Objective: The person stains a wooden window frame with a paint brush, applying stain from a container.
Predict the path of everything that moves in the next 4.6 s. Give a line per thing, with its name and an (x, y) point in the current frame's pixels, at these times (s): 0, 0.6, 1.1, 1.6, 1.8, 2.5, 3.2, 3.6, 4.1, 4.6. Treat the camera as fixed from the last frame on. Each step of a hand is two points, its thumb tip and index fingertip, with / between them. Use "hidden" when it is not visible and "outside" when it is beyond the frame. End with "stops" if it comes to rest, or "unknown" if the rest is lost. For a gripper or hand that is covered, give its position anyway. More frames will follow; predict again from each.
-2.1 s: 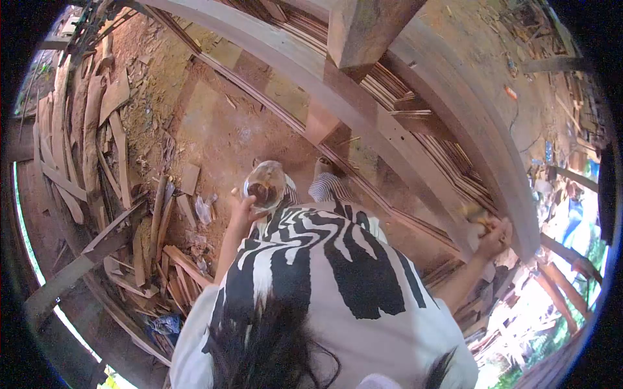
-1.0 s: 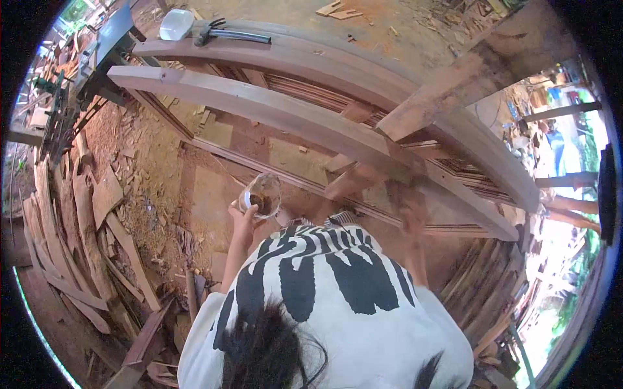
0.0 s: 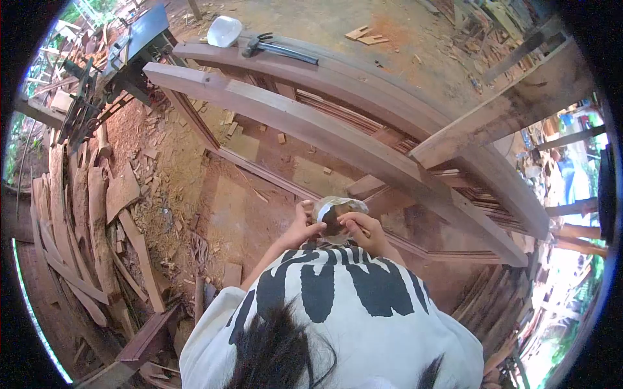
clear plastic stain container: (338, 218) (340, 216) (339, 217) (315, 211) (306, 214) (261, 235) (233, 263) (221, 237) (229, 159) (237, 135)
paint brush with orange wooden handle: (339, 222) (343, 221) (346, 223) (420, 187) (415, 164) (347, 138) (264, 149) (252, 111) (225, 126) (228, 120)
left hand: (323, 225)/(309, 201) (327, 225)/(310, 203) (331, 227)/(311, 206) (306, 219)/(288, 208) (298, 223)/(279, 212) (258, 244)/(239, 239) (235, 271)/(220, 275) (221, 245)/(211, 250) (220, 169)/(208, 169) (223, 142)/(216, 141)
right hand: (347, 224)/(343, 220) (342, 227)/(344, 225) (350, 226)/(346, 227) (429, 172)/(426, 177) (427, 149)/(424, 157) (337, 125)/(343, 132) (265, 100)/(272, 118) (258, 84)/(257, 101) (236, 100)/(235, 115) (229, 112)/(229, 122)

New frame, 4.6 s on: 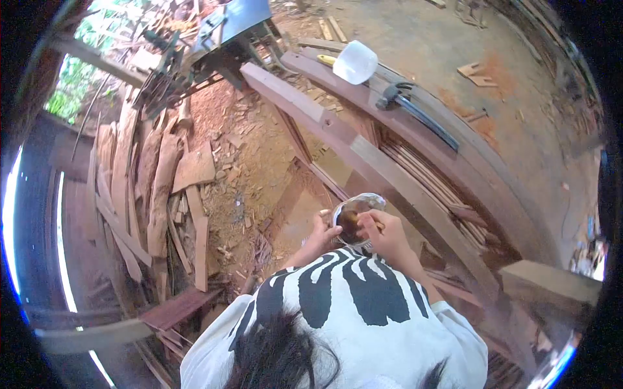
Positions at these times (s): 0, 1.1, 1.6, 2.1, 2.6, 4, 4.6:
clear plastic stain container: (357, 218) (262, 154) (222, 159) (235, 161) (266, 153) (331, 262) (399, 334)
paint brush with orange wooden handle: (360, 223) (307, 110) (232, 66) (267, 105) (409, 250) (350, 284) (394, 370)
left hand: (342, 227)/(330, 212) (248, 156)/(246, 149) (212, 164)/(210, 163) (223, 164)/(222, 162) (252, 153)/(253, 143) (311, 275)/(335, 233) outside
right hand: (365, 216)/(359, 221) (311, 94)/(316, 105) (236, 56)/(236, 62) (270, 114)/(269, 114) (391, 245)/(401, 242) (348, 285)/(356, 278) (408, 354)/(414, 353)

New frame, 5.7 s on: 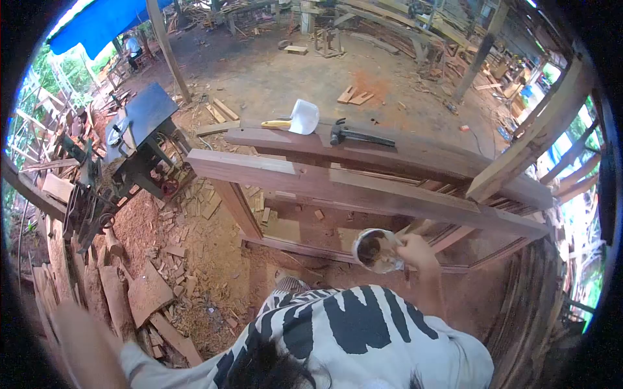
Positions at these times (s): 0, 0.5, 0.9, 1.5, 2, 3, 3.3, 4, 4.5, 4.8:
clear plastic stain container: (378, 251) (344, 241) (352, 239) (345, 231) (360, 240) (355, 289) (326, 272) (224, 241) (213, 238) (208, 235)
paint brush with orange wooden handle: (405, 270) (378, 248) (385, 247) (376, 243) (387, 252) hidden hidden (214, 233) (190, 231) (185, 232)
left hand: (216, 383)/(192, 302) (231, 360)/(218, 261) (229, 336)/(223, 225) (207, 307)/(202, 194) (153, 335)/(125, 223) (325, 266)/(322, 242) (321, 283)/(311, 244) (214, 243)/(204, 230) (203, 241)/(200, 222) (199, 239)/(195, 221)
right hand: (398, 246)/(400, 243) (368, 235)/(366, 230) (371, 232)/(374, 228) (364, 226)/(368, 225) (377, 234)/(380, 233) (375, 284)/(375, 279) (347, 276)/(349, 273) (218, 223)/(224, 224) (189, 233)/(197, 234) (185, 235)/(191, 236)

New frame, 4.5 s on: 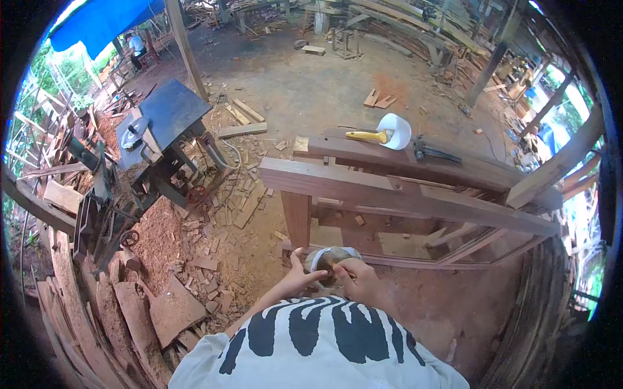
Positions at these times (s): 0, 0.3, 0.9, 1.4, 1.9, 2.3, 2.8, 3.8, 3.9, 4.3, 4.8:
clear plastic stain container: (331, 265) (323, 263) (319, 262) (287, 261) (282, 266) (261, 268) (243, 273) (241, 276) (240, 277) (239, 281) (241, 286)
paint brush with orange wooden handle: (333, 267) (322, 269) (322, 270) (304, 264) (285, 271) (277, 249) (424, 209) (408, 208) (410, 209) (293, 193) (414, 221)
left hand: (324, 272)/(303, 248) (317, 271)/(295, 247) (314, 270)/(289, 253) (275, 271)/(255, 258) (275, 273)/(253, 257) (259, 273)/(240, 269) (240, 278)/(220, 279) (240, 283)/(218, 282) (240, 284)/(218, 282) (238, 288)/(220, 287) (239, 293)/(224, 291)
right hand: (337, 271)/(338, 268) (329, 273)/(329, 272) (325, 268)/(327, 266) (354, 257)/(357, 262) (296, 272)/(296, 261) (305, 249)/(300, 247) (421, 217)/(423, 212) (401, 221)/(404, 212) (405, 222)/(408, 214) (303, 207)/(302, 203) (404, 231)/(405, 224)

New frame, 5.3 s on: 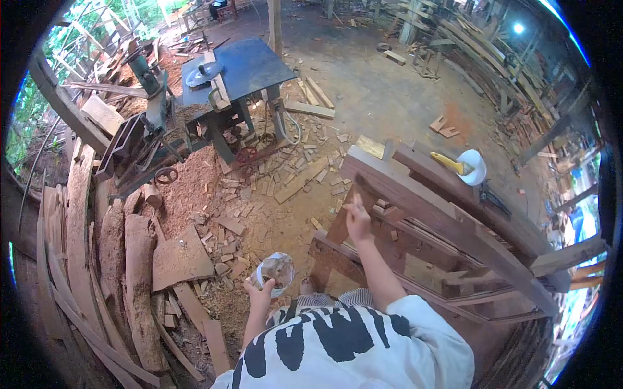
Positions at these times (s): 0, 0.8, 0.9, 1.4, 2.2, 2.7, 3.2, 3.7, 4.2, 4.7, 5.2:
clear plastic stain container: (274, 273) (300, 259) (297, 259) (307, 261) (363, 252) (363, 250) (331, 252) (314, 258) (303, 265) (306, 268) (326, 262)
paint brush with orange wooden handle: (357, 190) (414, 217) (388, 205) (447, 245) (528, 345) (522, 338) (480, 243) (428, 207) (414, 199) (427, 212) (463, 229)
left hand: (272, 281)/(252, 277) (298, 265)/(275, 254) (296, 266)/(274, 257) (306, 266)/(286, 255) (360, 256)/(344, 237) (361, 255)/(345, 237) (329, 257)/(310, 242) (312, 264)/(292, 248) (302, 270)/(280, 259) (306, 272)/(285, 261) (325, 267)/(306, 251)
right hand: (355, 208)/(351, 206) (408, 228)/(406, 222) (371, 215)/(367, 209) (439, 259)/(437, 254) unknown

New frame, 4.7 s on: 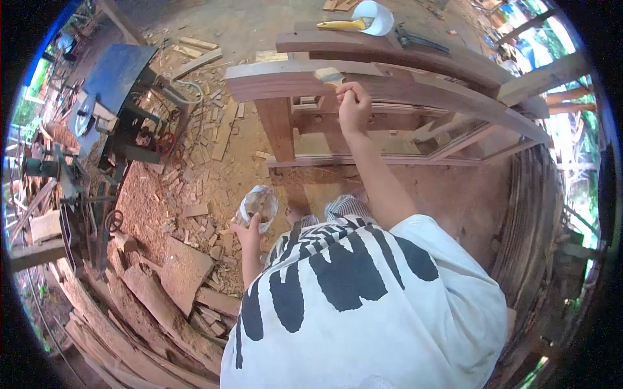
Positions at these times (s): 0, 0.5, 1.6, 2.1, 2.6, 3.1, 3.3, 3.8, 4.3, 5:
clear plastic stain container: (257, 209) (271, 191) (294, 181) (305, 165) (309, 160) (310, 164) (308, 164) (304, 169) (299, 174) (274, 190)
paint brush with orange wooden handle: (334, 81) (390, 78) (423, 101) (431, 115) (436, 104) (433, 93) (409, 122) (438, 90) (413, 81) (358, 117)
left hand: (258, 214)/(236, 216) (271, 197)/(246, 194) (293, 184)/(268, 180) (306, 170)/(280, 163) (311, 164)/(285, 160) (309, 168)/(284, 163) (307, 169)/(282, 164) (304, 175)/(277, 169) (300, 179)/(273, 175) (273, 197)/(248, 195)
right hand: (349, 91)/(341, 92) (393, 104)/(386, 103) (425, 115)/(420, 111) (434, 125)/(430, 122) (439, 118)/(437, 114) (437, 116)/(436, 113) (419, 126)/(415, 125) (444, 110)/(444, 106) (417, 109)/(413, 107) (364, 122)/(359, 120)

